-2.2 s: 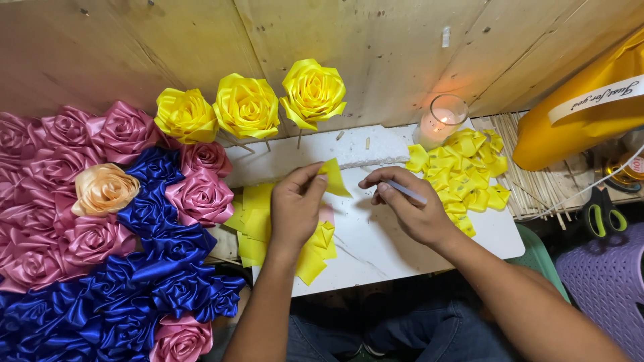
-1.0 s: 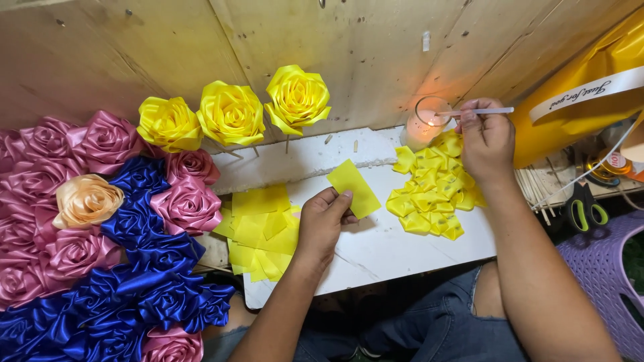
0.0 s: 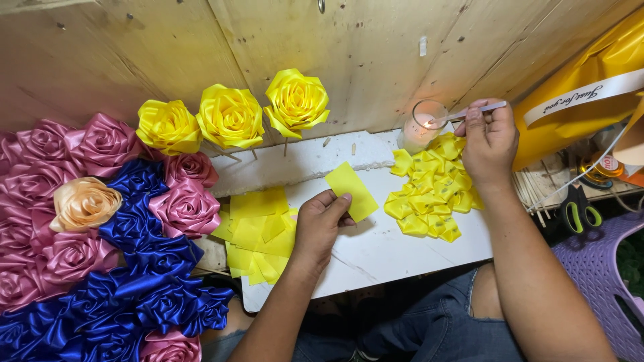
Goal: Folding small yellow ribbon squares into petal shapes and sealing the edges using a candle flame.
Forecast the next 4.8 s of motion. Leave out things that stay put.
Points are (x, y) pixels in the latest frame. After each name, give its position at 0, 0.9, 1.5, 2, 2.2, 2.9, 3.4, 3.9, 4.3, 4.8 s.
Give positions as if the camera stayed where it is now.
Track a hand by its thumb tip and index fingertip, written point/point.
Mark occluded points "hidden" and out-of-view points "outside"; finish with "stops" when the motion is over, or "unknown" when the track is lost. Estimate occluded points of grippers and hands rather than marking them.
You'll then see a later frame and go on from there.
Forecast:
yellow ribbon square: (352, 191) (336, 184) (332, 183) (330, 182) (331, 182) (330, 187) (335, 179) (337, 179) (335, 181) (331, 182)
translucent glue stick: (471, 112) (408, 175) (372, 201) (398, 200) (404, 189) (378, 183) (391, 177) (389, 171) (379, 173) (380, 170)
left hand: (348, 195)/(352, 200) (341, 188)/(344, 183) (342, 190)/(344, 184) (335, 186)/(338, 181) (336, 187)/(338, 184) (339, 189)/(331, 181) (339, 186)/(338, 178) (350, 191)/(338, 176) (347, 190)/(333, 176) (346, 191)/(331, 175)
right hand: (479, 107)/(473, 107) (390, 188)/(402, 173) (364, 208)/(363, 201) (379, 203)/(388, 200) (389, 196)/(381, 191) (352, 200)/(360, 194) (359, 192)/(379, 169) (361, 192)/(376, 164) (354, 192)/(368, 167) (356, 189)/(370, 166)

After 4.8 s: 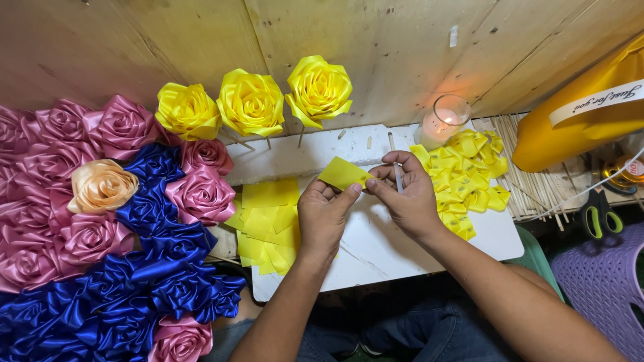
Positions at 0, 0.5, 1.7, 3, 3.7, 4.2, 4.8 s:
yellow ribbon square: (345, 175) (351, 175) (364, 186) (363, 199) (365, 200) (361, 209) (362, 208)
translucent glue stick: (395, 165) (396, 166) (406, 164) (400, 186) (403, 164) (392, 181) (388, 172)
left hand: (360, 185)/(345, 168) (366, 188)/(348, 168) (374, 201)/(363, 177) (359, 188)/(354, 175) (361, 189)/(357, 178) (359, 184)/(362, 181) (363, 191)/(360, 182)
right hand: (370, 183)/(385, 160) (370, 185)/(385, 160) (376, 185)/(392, 156) (385, 183)/(375, 179) (380, 188)/(381, 157) (376, 194)/(372, 186) (371, 191)/(372, 171)

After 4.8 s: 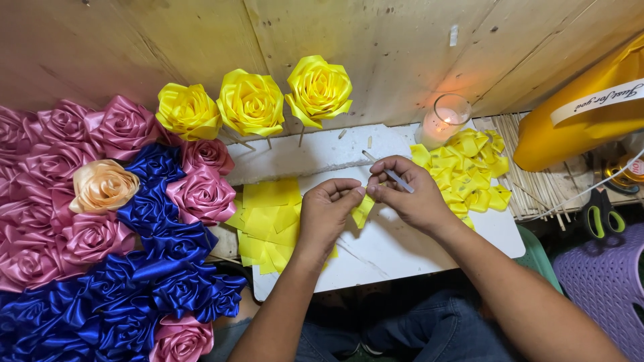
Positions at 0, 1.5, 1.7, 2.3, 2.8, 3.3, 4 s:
yellow ribbon square: (362, 208) (368, 206) (368, 206) (369, 206) (370, 205) (370, 201) (370, 190)
translucent glue stick: (388, 172) (390, 172) (387, 171) (388, 170) (392, 165) (401, 165) (519, 110)
left hand: (363, 190)/(360, 182) (364, 194)/(367, 194) (363, 190)/(366, 195) (362, 192)/(365, 197) (362, 191)/(366, 197) (362, 181)/(375, 192) (373, 199)/(365, 176)
right hand: (372, 191)/(373, 170) (375, 192)/(375, 170) (372, 195)/(371, 171) (374, 192)/(373, 170) (373, 194)/(378, 158) (379, 186)/(388, 152) (516, 106)/(502, 103)

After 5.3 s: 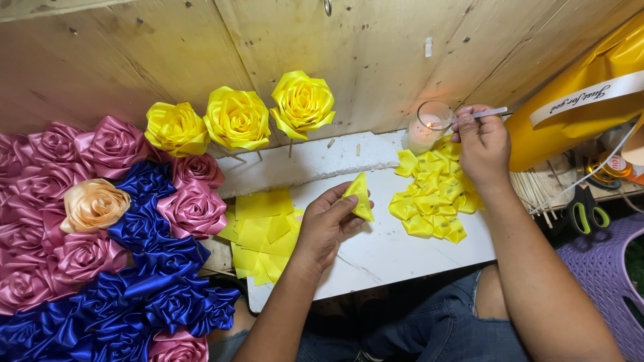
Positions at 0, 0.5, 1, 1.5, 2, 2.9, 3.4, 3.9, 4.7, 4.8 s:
yellow ribbon square: (359, 196) (349, 189) (341, 186) stops
translucent glue stick: (469, 117) (479, 121) (393, 188) (385, 191) (384, 196) (388, 191) (389, 194) (386, 176) stops
left hand: (354, 198)/(354, 184) (355, 204)/(342, 176) (351, 199)/(334, 170) (351, 200)/(334, 170) (352, 200)/(334, 170) (346, 197)/(327, 167) (351, 196)/(336, 171) (349, 196)/(331, 170) stops
right hand: (470, 113)/(460, 115) (470, 114)/(473, 116) (375, 193)/(373, 190) (369, 195)/(364, 190) (369, 199)/(363, 195) (365, 205)/(360, 210) (362, 203)/(359, 211) (365, 203)/(367, 181) (361, 202)/(363, 196) (358, 201)/(366, 189)

